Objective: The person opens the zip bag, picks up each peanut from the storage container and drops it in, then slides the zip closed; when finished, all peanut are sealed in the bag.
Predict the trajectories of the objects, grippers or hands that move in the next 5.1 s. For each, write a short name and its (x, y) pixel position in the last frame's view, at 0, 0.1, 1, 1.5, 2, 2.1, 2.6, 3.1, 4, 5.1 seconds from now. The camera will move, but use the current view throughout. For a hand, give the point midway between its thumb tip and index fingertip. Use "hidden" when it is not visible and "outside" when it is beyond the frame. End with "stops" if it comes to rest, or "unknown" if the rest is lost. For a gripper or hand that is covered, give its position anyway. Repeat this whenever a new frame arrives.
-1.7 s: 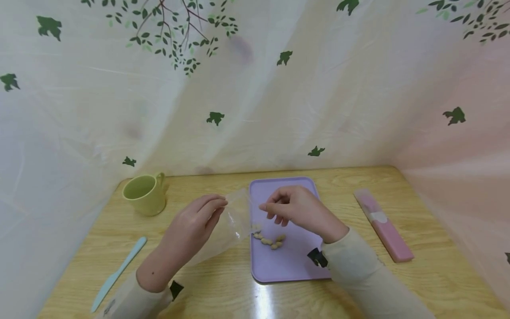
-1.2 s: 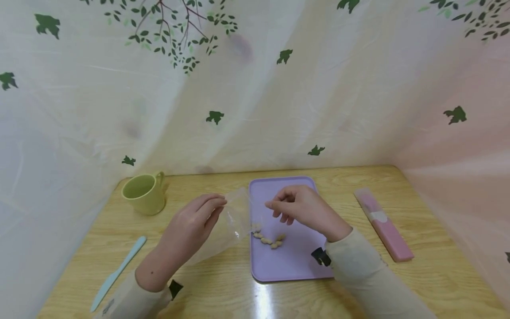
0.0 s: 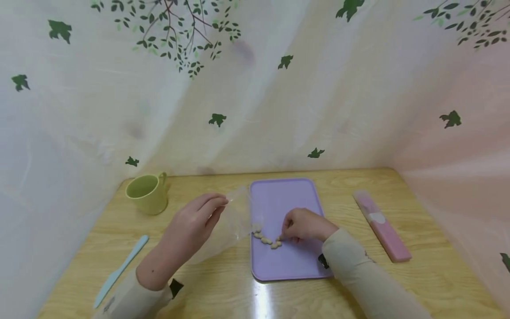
peanut in shell: (281, 237) (281, 237) (280, 228) (279, 212) (264, 202) (259, 205) hidden hidden hidden hidden
right hand: (285, 237) (285, 237) (287, 231) (285, 215) (269, 209) (265, 210) (259, 213) (264, 200) (267, 208) (261, 225)

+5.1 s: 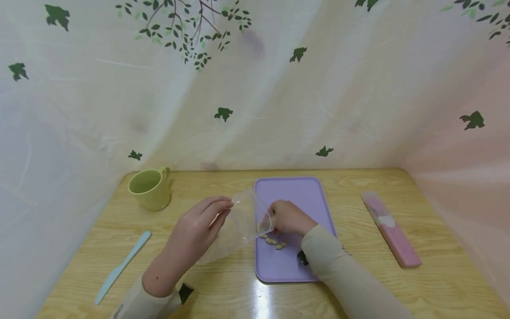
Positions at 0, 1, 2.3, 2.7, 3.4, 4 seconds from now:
peanut in shell: (262, 229) (278, 209) hidden hidden hidden hidden
right hand: (267, 226) (279, 206) (284, 227) (285, 243) (286, 247) (286, 238)

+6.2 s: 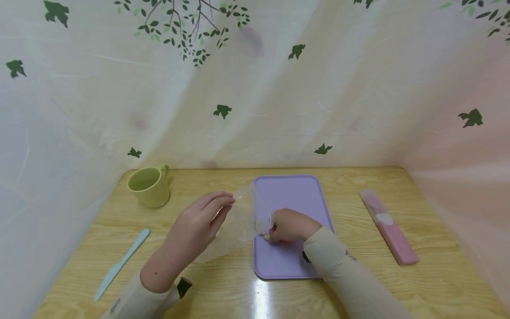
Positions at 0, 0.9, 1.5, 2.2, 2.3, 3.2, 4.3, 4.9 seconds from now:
peanut in shell: (269, 237) (280, 214) (262, 204) hidden hidden hidden hidden hidden
peanut in shell: (261, 233) (261, 233) (261, 233) (261, 233) (261, 233) (262, 234) (281, 206) (269, 199)
right hand: (274, 240) (282, 218) (265, 210) (271, 196) (276, 191) (266, 233) (283, 209) (271, 204)

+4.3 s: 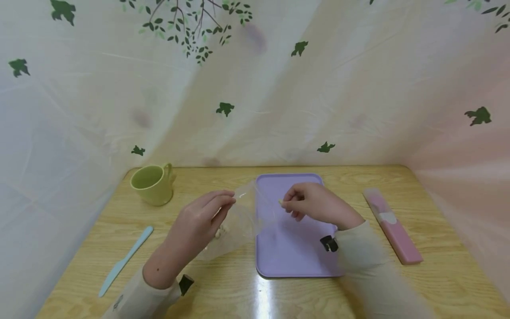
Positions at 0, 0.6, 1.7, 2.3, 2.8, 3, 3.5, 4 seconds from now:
peanut in shell: (282, 203) (269, 196) hidden hidden hidden hidden hidden hidden
peanut in shell: (261, 224) (261, 224) (261, 224) (261, 224) (260, 225) (259, 224) (261, 217) (275, 204)
right hand: (284, 207) (272, 201) (265, 205) (281, 193) (267, 222) (263, 224) (262, 220) (276, 204)

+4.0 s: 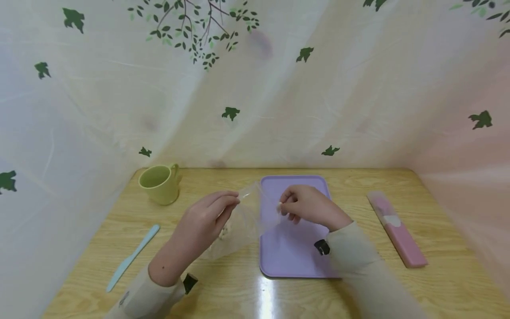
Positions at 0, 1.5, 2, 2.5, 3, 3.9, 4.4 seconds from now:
clear plastic zip bag: (239, 222) (236, 221) (238, 220) (235, 223) (238, 227) (227, 237) (227, 244)
left hand: (238, 204) (236, 199) (235, 200) (223, 171) (223, 189) (196, 199) (216, 210)
right hand: (281, 208) (275, 227) (271, 227) (261, 235) (269, 222) (269, 208) (245, 213)

